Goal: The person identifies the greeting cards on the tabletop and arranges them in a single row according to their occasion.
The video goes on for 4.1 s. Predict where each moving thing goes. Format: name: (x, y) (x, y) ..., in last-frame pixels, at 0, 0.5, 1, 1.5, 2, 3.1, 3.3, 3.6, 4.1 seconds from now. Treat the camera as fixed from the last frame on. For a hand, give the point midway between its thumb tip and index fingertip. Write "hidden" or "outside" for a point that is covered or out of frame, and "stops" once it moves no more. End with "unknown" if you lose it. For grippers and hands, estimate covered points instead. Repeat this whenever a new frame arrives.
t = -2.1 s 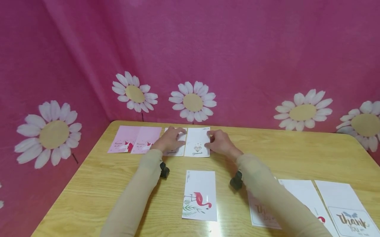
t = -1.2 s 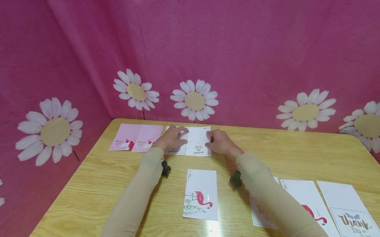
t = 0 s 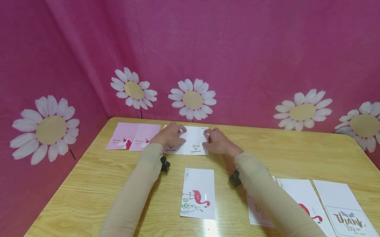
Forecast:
left hand: (189, 135) (187, 133) (186, 136) (189, 155) (192, 173) (196, 176) (197, 176) (200, 173) (203, 169)
right hand: (206, 139) (207, 137) (207, 137) (213, 145) (215, 160) (217, 178) stops

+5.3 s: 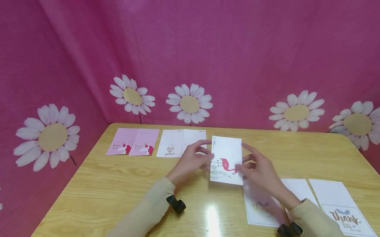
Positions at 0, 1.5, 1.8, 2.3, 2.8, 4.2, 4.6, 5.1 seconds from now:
flamingo greeting card: (226, 161) (227, 145) stops
flamingo greeting card: (302, 193) (302, 193) (302, 193) (302, 193) (302, 193) (302, 193) (302, 204) (301, 202)
left hand: (215, 147) (220, 142) (220, 142) (219, 143) (219, 141) (273, 171) (282, 179) (280, 179)
right hand: (239, 153) (235, 144) (235, 144) (234, 146) (234, 146) (289, 177) (297, 186) (296, 187)

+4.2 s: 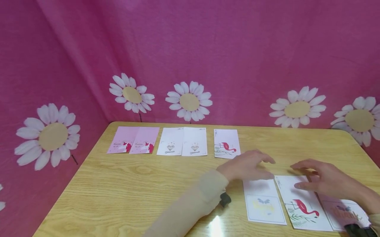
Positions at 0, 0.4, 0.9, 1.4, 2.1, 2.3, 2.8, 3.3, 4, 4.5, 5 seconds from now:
flamingo greeting card: (301, 202) (301, 202) (300, 199) (304, 200) (303, 198) (302, 197) (298, 189) (290, 170) (274, 157) (262, 148) (258, 142)
left hand: (273, 168) (282, 177) (280, 177) (291, 175) (292, 176) (290, 175) (284, 165) (273, 151) (262, 148) (250, 141) (237, 137)
right hand: (290, 175) (298, 183) (296, 184) (299, 182) (299, 184) (299, 183) (304, 175) (303, 164) (290, 151) (278, 146) (273, 140)

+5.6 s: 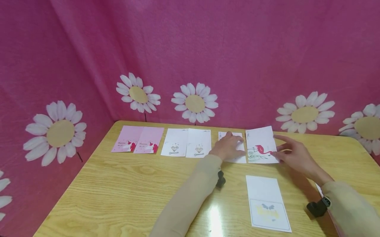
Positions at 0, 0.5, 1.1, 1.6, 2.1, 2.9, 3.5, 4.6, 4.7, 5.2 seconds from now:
left hand: (244, 145) (244, 145) (245, 146) (245, 146) (245, 146) (245, 145) (245, 144) (254, 184) stops
right hand: (271, 143) (267, 146) (267, 147) (265, 149) (266, 148) (266, 148) (268, 146) (270, 186) (269, 186) (269, 188)

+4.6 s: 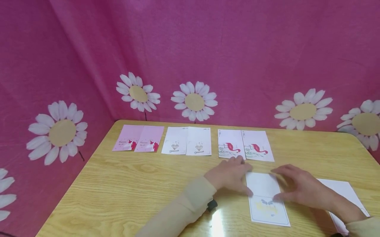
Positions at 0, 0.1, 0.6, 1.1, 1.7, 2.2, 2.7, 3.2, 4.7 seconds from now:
white thank-you card: (266, 198) (266, 198) (266, 197) (266, 196) (268, 196) (268, 195) (272, 181) (279, 164) (292, 142)
left hand: (253, 180) (252, 182) (252, 181) (251, 176) (259, 175) (258, 173) (259, 161) (261, 146) (279, 150)
right hand: (269, 182) (268, 183) (268, 185) (269, 184) (269, 184) (269, 182) (278, 169) (289, 164) (301, 145)

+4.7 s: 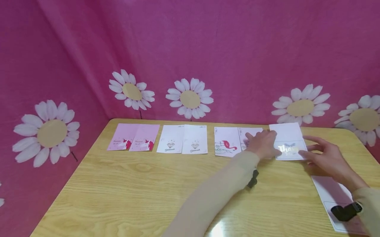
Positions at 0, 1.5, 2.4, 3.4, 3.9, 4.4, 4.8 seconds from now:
white thank-you card: (338, 203) (338, 203) (320, 199) (314, 170) (320, 156) (327, 147) (319, 145)
left hand: (276, 147) (304, 167) (293, 175) (294, 150) (295, 139) (297, 150) (301, 156)
right hand: (299, 142) (321, 175) (310, 182) (316, 162) (333, 160) (338, 150) (330, 143)

